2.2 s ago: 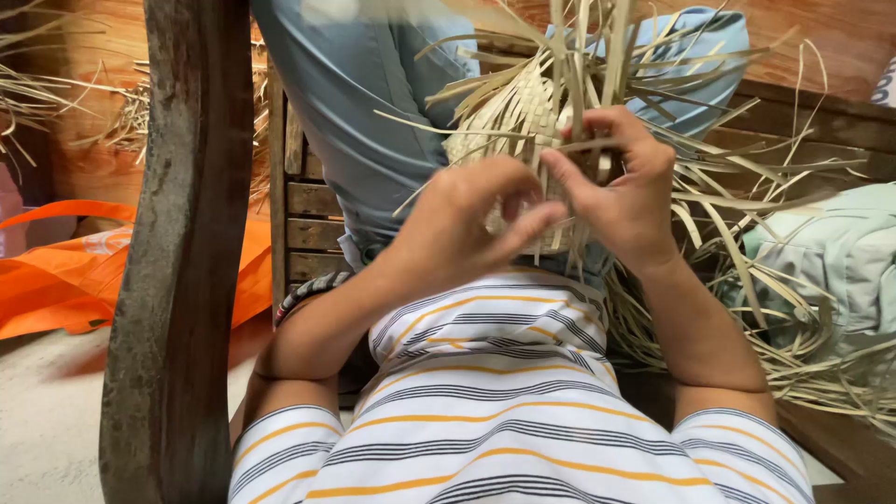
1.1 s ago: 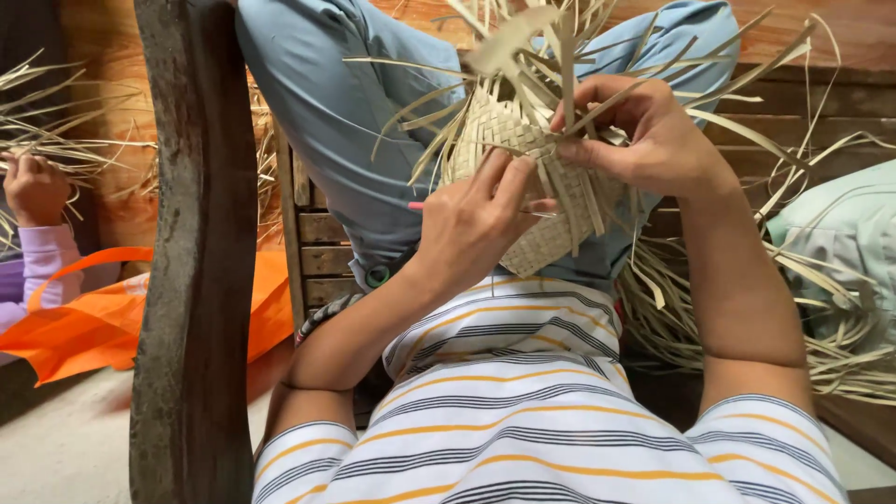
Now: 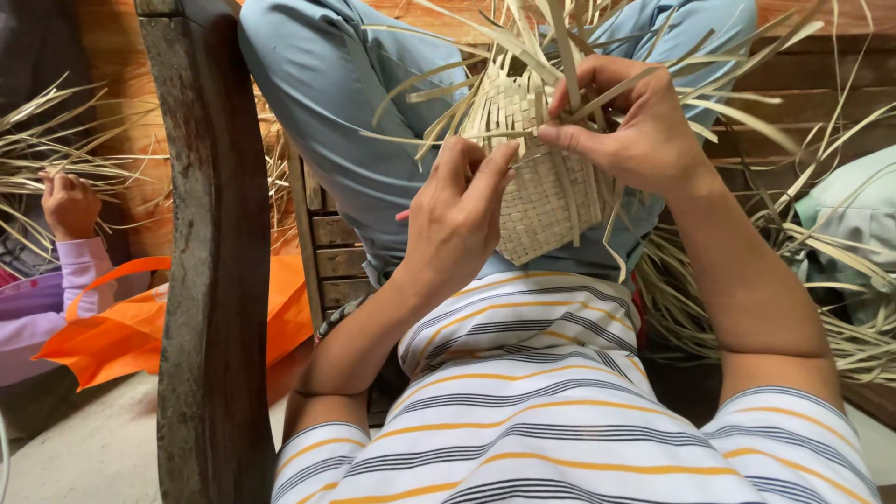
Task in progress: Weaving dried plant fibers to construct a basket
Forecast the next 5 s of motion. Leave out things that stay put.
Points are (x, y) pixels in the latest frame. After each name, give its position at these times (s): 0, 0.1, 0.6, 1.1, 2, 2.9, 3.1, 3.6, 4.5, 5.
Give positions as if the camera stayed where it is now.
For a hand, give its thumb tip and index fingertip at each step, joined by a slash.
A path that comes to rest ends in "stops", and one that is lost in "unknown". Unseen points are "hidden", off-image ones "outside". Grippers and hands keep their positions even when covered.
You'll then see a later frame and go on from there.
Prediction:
partly woven straw basket: (535, 168) (535, 169) (531, 169) (534, 169) (535, 168) (521, 165) (518, 165) stops
pink-handled needle tool: (405, 214) (398, 215) (395, 209) (402, 224) (409, 172) (400, 177) (400, 180) (401, 180) (400, 182) (391, 183)
left hand: (503, 170)/(510, 143) (497, 165)/(517, 147) (509, 173)/(503, 173) (490, 166)/(516, 146) (500, 144)/(512, 143) (502, 146)/(502, 145) (502, 146)/(503, 145) (506, 145)/(504, 143) (504, 146)/(506, 148) (478, 157)/(493, 140)
right hand: (533, 131)/(553, 115) (537, 133)/(554, 118) (537, 131)/(555, 119) (537, 134)/(553, 122) (545, 133)/(559, 119) (560, 171)/(547, 158) (547, 172)/(551, 144) (553, 167)/(546, 163) (557, 146)/(566, 156) (541, 149)/(554, 141)

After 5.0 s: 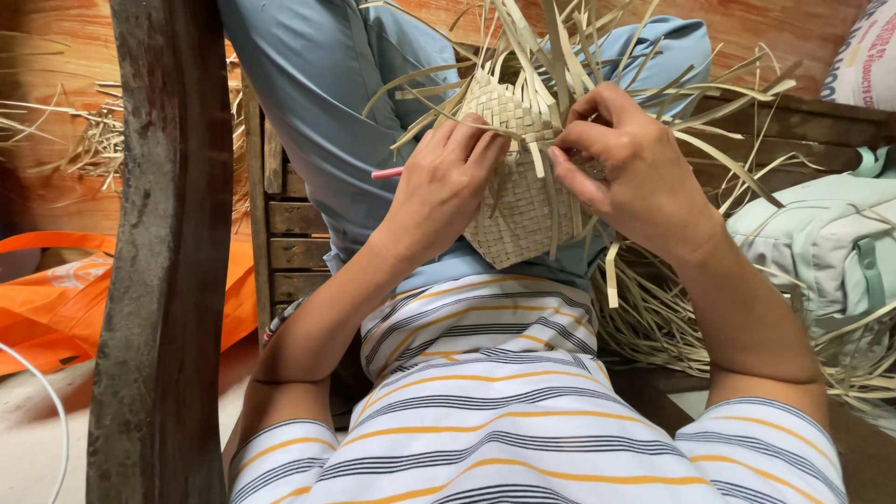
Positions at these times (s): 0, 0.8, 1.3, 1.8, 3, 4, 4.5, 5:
pink-handled needle tool: (391, 172) hidden hidden hidden hidden hidden hidden (388, 215)
left hand: (483, 156)/(502, 141) (526, 131)/(538, 101) (514, 117)/(523, 118) (528, 131)/(520, 114) (549, 157)/(545, 154) (528, 161)/(522, 145) (513, 178)/(519, 171) (475, 168)/(464, 169)
right hand: (550, 156)/(563, 150) (553, 129)/(555, 123) (557, 140)/(541, 144) (541, 170)/(541, 98) (577, 163)/(611, 102) (553, 145)/(573, 100) (542, 165)/(583, 125) (552, 178)/(591, 121)

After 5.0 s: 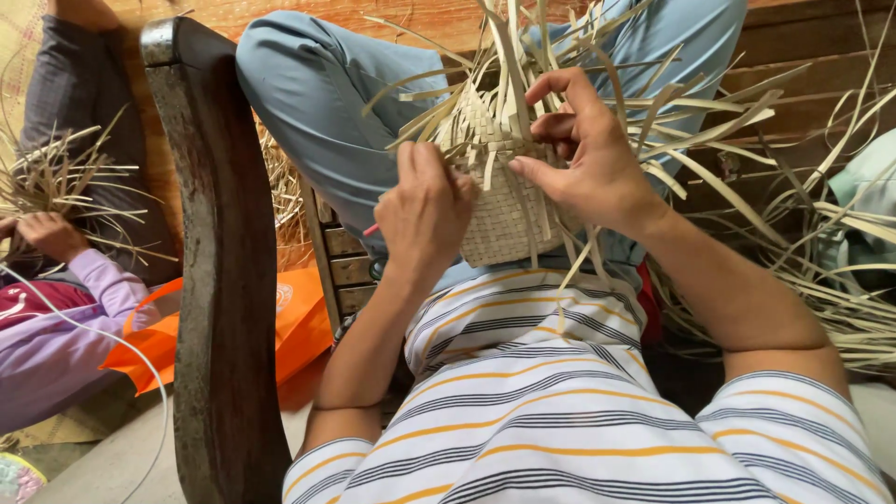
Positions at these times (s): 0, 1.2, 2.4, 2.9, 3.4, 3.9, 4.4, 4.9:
partly woven straw basket: (504, 175) (515, 140) (485, 113) (499, 70) (520, 65) stops
green and black scissors: (391, 268) (391, 268) (391, 268) (391, 268) (414, 249) (427, 231) (446, 209) (454, 243)
pink-handled needle tool: (372, 230) hidden hidden (307, 312) (337, 304) hidden hidden hidden
left hand: (447, 173)/(436, 176) (508, 185)/(458, 150) (336, 113)/(339, 120) (371, 258)/(371, 258) (385, 267)/(391, 255) (432, 273)/(419, 207) (433, 260)/(434, 194) (425, 279)/(431, 239)
right hand: (514, 169)/(532, 106) (516, 161)/(521, 159) (491, 93)/(493, 83) (402, 142)/(401, 144) (543, 92)/(538, 83) (553, 115)/(552, 116) (530, 131)/(529, 132) (548, 107)/(553, 113)

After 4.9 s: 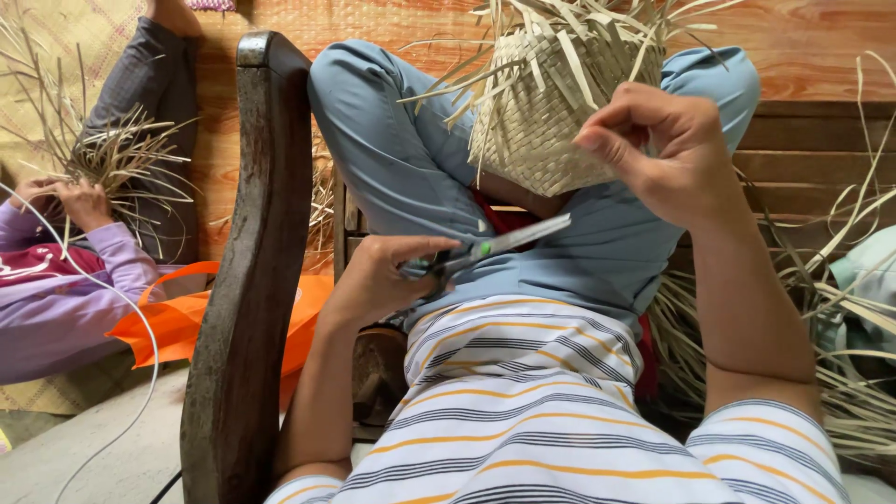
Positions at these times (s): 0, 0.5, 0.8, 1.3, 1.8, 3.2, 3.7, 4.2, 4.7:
partly woven straw basket: (560, 112) (554, 150) (530, 168) (543, 161) (538, 179) (537, 198) (534, 192) (554, 195) (565, 196)
green and black scissors: (479, 251) (455, 261) (438, 266) (404, 275) stops
pink-handled needle tool: hidden (348, 292) (356, 282) (370, 262) (390, 235) (419, 201) (425, 203) (429, 194) (433, 188)
left hand: (445, 283)/(457, 245) (411, 280)/(410, 290) (489, 221)/(464, 162) (513, 133)/(475, 139) (483, 178)/(483, 177) (506, 171)/(517, 163) (512, 174)/(521, 172) (502, 168)/(530, 165) (515, 168)/(540, 163)
right hand: (581, 139)/(585, 146) (619, 130)/(615, 127) (511, 153)/(509, 149) (530, 140)/(538, 131) (529, 155)/(532, 119) (547, 179)/(540, 151) (543, 162)/(495, 153) (619, 149)/(637, 150) (629, 160)/(642, 156)

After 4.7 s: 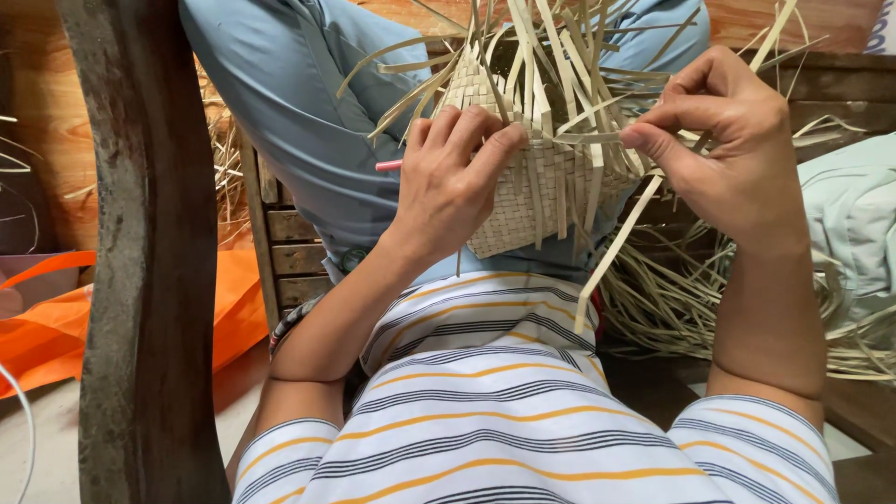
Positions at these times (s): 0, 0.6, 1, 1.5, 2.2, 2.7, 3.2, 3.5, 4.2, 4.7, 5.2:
partly woven straw basket: (532, 161) (537, 163) (525, 171) (508, 175) (503, 176) (502, 177) (496, 177) (500, 176) (499, 178) (500, 179) (520, 172)
pink-handled needle tool: (391, 165) (388, 177) (357, 165) (374, 150) (361, 186) (352, 212) (369, 219) (351, 225) (378, 208) (394, 198) (365, 222)
left hand: (492, 137)/(523, 132) (480, 148)/(523, 137) (493, 158)/(513, 137) (488, 159)/(511, 135) (480, 168)/(475, 160) (477, 178)/(468, 173) (486, 192)/(462, 181) (450, 205)/(440, 196) (403, 220)/(395, 212) (383, 208)/(374, 204) (536, 226)/(513, 182)
right hand: (619, 126)/(634, 122) (570, 150)/(569, 140) (560, 168)/(558, 159) (530, 180)/(546, 180) (490, 170)/(516, 170) (490, 173)/(501, 157) (475, 193)/(521, 139) (487, 198)/(542, 92) (495, 193)/(482, 173) (498, 193)/(488, 178) (514, 185)/(531, 154)

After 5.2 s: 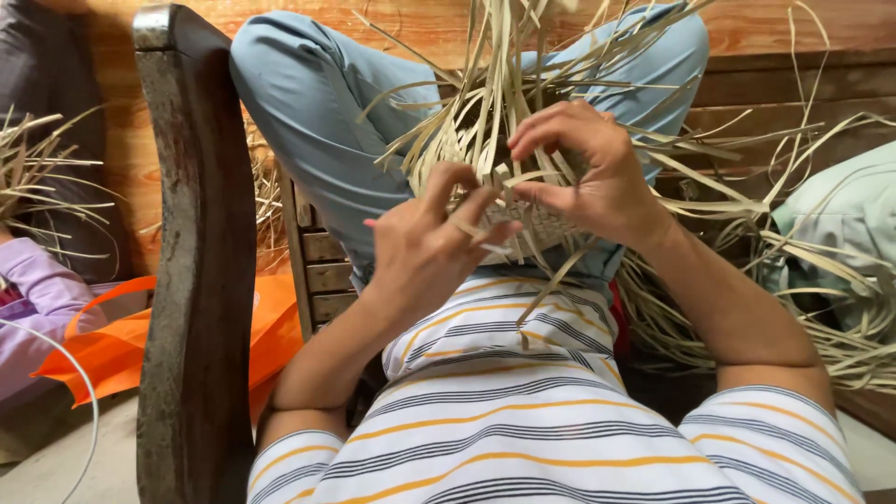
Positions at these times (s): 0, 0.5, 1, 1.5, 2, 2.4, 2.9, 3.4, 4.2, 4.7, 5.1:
partly woven straw basket: (507, 175) (518, 182) (485, 184) (465, 196) (456, 193) (464, 189) (468, 186) (469, 181) (480, 182) (483, 181) (488, 167)
pink-handled needle tool: (371, 224) hidden hidden hidden hidden (388, 193) (370, 174) (352, 155) (354, 192) (363, 178) (405, 236)
left hand: (524, 223)/(499, 184) (500, 211)/(492, 191) (471, 217)/(457, 197) (437, 204)/(407, 211) (404, 207)/(389, 206) (391, 211)/(371, 217) (370, 189)/(380, 192) (367, 171)/(346, 184) (454, 180)/(452, 181) (457, 170)/(452, 169) (505, 231)/(482, 237)
right hand: (504, 188)/(516, 159) (519, 213)/(517, 195) (501, 213)/(552, 214) (499, 215)/(497, 194) (477, 221)/(471, 206) (497, 197)/(496, 193) (486, 213)/(484, 198) (493, 202)/(493, 182) (497, 185)/(507, 191) (492, 174)/(498, 174) (511, 143)/(520, 146)

